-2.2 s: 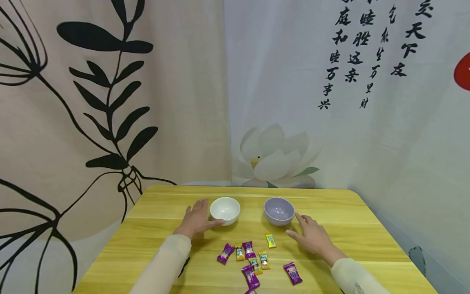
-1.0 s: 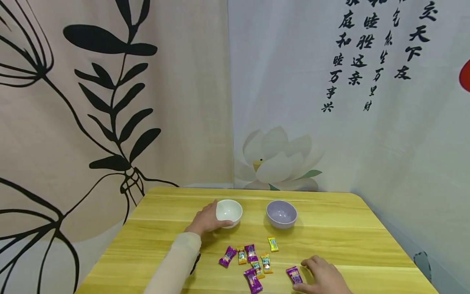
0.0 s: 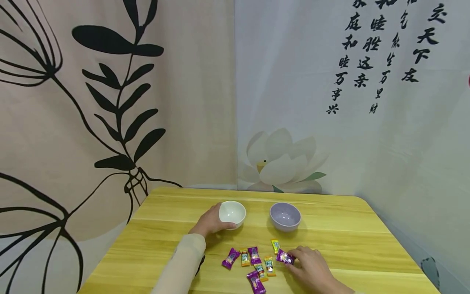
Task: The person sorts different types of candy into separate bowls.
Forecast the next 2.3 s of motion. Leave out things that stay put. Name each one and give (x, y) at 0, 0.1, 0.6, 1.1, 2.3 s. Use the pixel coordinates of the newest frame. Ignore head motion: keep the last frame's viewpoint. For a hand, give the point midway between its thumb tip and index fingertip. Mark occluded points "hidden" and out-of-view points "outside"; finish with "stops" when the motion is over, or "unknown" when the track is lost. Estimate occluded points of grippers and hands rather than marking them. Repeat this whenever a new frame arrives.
purple wrapped candy: (286, 257) (280, 252) (260, 226) (251, 211) (229, 219)
right hand: (281, 260) (276, 255) (255, 229) (246, 214) (236, 210)

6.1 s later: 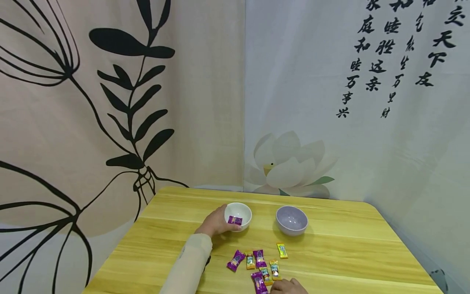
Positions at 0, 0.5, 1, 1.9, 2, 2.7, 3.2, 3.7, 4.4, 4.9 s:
purple wrapped candy: hidden (268, 290) (266, 254) (253, 218) (252, 217) (243, 213) (236, 218) stops

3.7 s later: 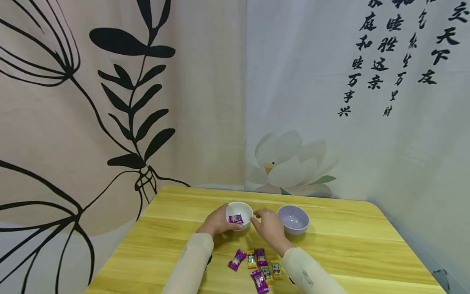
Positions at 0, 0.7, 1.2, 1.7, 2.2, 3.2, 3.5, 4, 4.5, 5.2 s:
purple wrapped candy: (259, 281) (259, 281) (259, 281) (260, 280) (260, 281) (259, 276) (260, 265) (263, 241) (260, 226) (251, 213)
right hand: (248, 217) (255, 235) (256, 256) (254, 280) (254, 283) (254, 278) (255, 266) (259, 243) (255, 228) (247, 215)

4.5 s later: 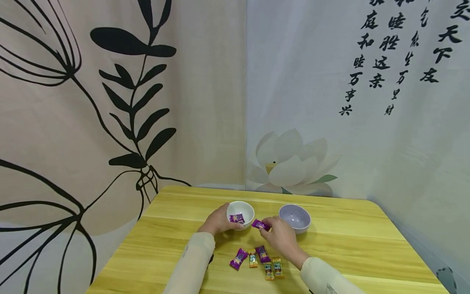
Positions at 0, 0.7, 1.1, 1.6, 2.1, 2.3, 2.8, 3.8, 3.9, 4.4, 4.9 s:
purple wrapped candy: (261, 225) (253, 212) (247, 210) (241, 216) stops
right hand: (257, 227) (248, 214) (244, 212) (242, 209) (248, 213) (247, 217) (257, 226) (260, 252) stops

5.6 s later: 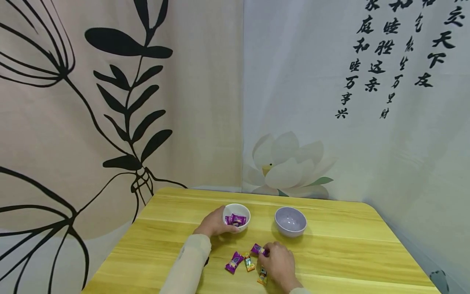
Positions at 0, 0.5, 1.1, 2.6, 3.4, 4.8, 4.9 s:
purple wrapped candy: (260, 251) (258, 238) (253, 223) (239, 222) stops
right hand: (258, 252) (255, 240) (250, 225) (246, 214) (238, 250) (231, 257) (231, 255)

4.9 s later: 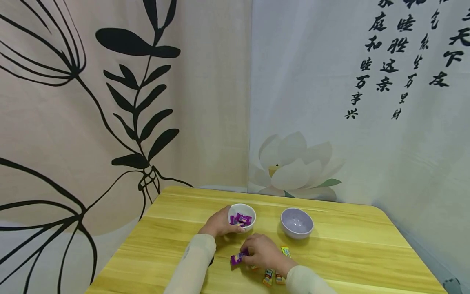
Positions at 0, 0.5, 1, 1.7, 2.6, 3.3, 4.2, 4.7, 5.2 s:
purple wrapped candy: (239, 259) (248, 237) (254, 216) (243, 218) stops
left hand: (235, 219) (235, 220) (235, 220) (235, 220) (235, 220) (235, 220) (231, 215) (235, 224) (245, 241)
right hand: (236, 255) (245, 236) (251, 216) (240, 211) (259, 208) (284, 207) (296, 221) stops

